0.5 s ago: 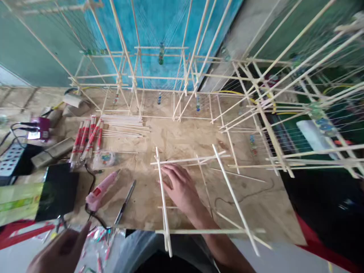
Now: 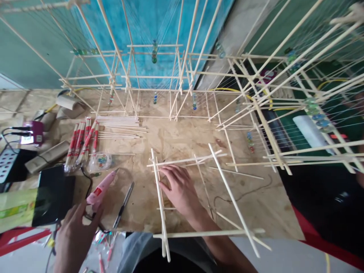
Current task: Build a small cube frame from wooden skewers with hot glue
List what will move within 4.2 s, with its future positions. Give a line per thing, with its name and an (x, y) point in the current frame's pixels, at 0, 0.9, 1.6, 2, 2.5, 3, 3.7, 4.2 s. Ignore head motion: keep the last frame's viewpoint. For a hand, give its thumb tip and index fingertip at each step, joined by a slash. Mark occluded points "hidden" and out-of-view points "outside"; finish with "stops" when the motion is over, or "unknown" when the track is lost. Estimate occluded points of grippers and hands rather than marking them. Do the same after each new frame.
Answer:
pink hot glue gun: (101, 191) (138, 192) (143, 188) stops
left hand: (99, 205)/(93, 207) (137, 194)/(139, 195) (139, 191)/(139, 193) stops

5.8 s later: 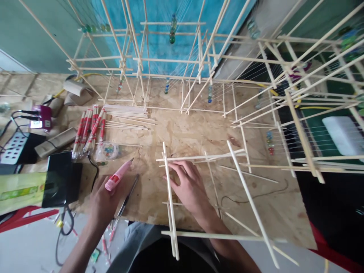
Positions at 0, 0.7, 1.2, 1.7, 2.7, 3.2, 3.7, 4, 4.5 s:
pink hot glue gun: (117, 177) (116, 178) (116, 178) (116, 178) (116, 178) (116, 178) (116, 178) (117, 175) (144, 184)
left hand: (121, 180)/(119, 181) (155, 195)/(158, 194) (172, 177)/(173, 176) (173, 175)/(173, 179) (172, 177)/(173, 177) (157, 191)/(157, 186) (115, 188)/(106, 182) (124, 179)/(119, 183) (143, 186)/(143, 190)
right hand: (167, 175)/(166, 165) (167, 175)/(166, 164) (172, 169)/(167, 162) (174, 164)/(166, 161) (174, 162)/(167, 159) (173, 161)/(167, 159) (175, 162)/(168, 161) stops

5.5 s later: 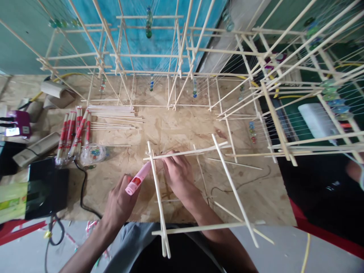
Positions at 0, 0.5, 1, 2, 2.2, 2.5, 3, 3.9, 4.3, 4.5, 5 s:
pink hot glue gun: (138, 180) (138, 180) (137, 180) (135, 177) (114, 182) (92, 184) stops
left hand: (135, 183)/(134, 189) (136, 183)/(134, 190) (135, 182)/(133, 189) (135, 183)/(135, 188) (118, 186)/(115, 191) (101, 186)/(96, 192) (117, 208)/(117, 200) (146, 194)/(142, 204) (117, 221)/(110, 236) (146, 183)/(147, 186) (159, 163)/(155, 158)

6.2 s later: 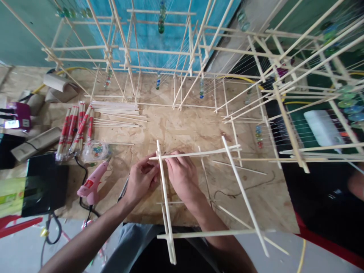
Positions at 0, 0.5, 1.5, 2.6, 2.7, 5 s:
left hand: (164, 164)/(159, 169) (164, 163)/(161, 160) (164, 165)/(160, 157) (150, 166)/(149, 162) (145, 168)/(146, 170) (101, 235)/(98, 246)
right hand: (167, 159)/(161, 158) (169, 159)/(161, 157) (163, 161)/(162, 160) stops

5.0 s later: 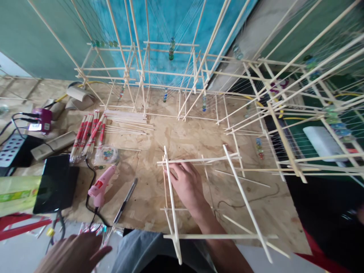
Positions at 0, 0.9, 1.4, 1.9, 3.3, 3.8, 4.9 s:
left hand: (105, 238)/(100, 251) (165, 163)/(162, 164) (163, 164)/(160, 171) (137, 215)/(129, 231) (170, 182)/(165, 165) (154, 177)/(155, 173) unknown

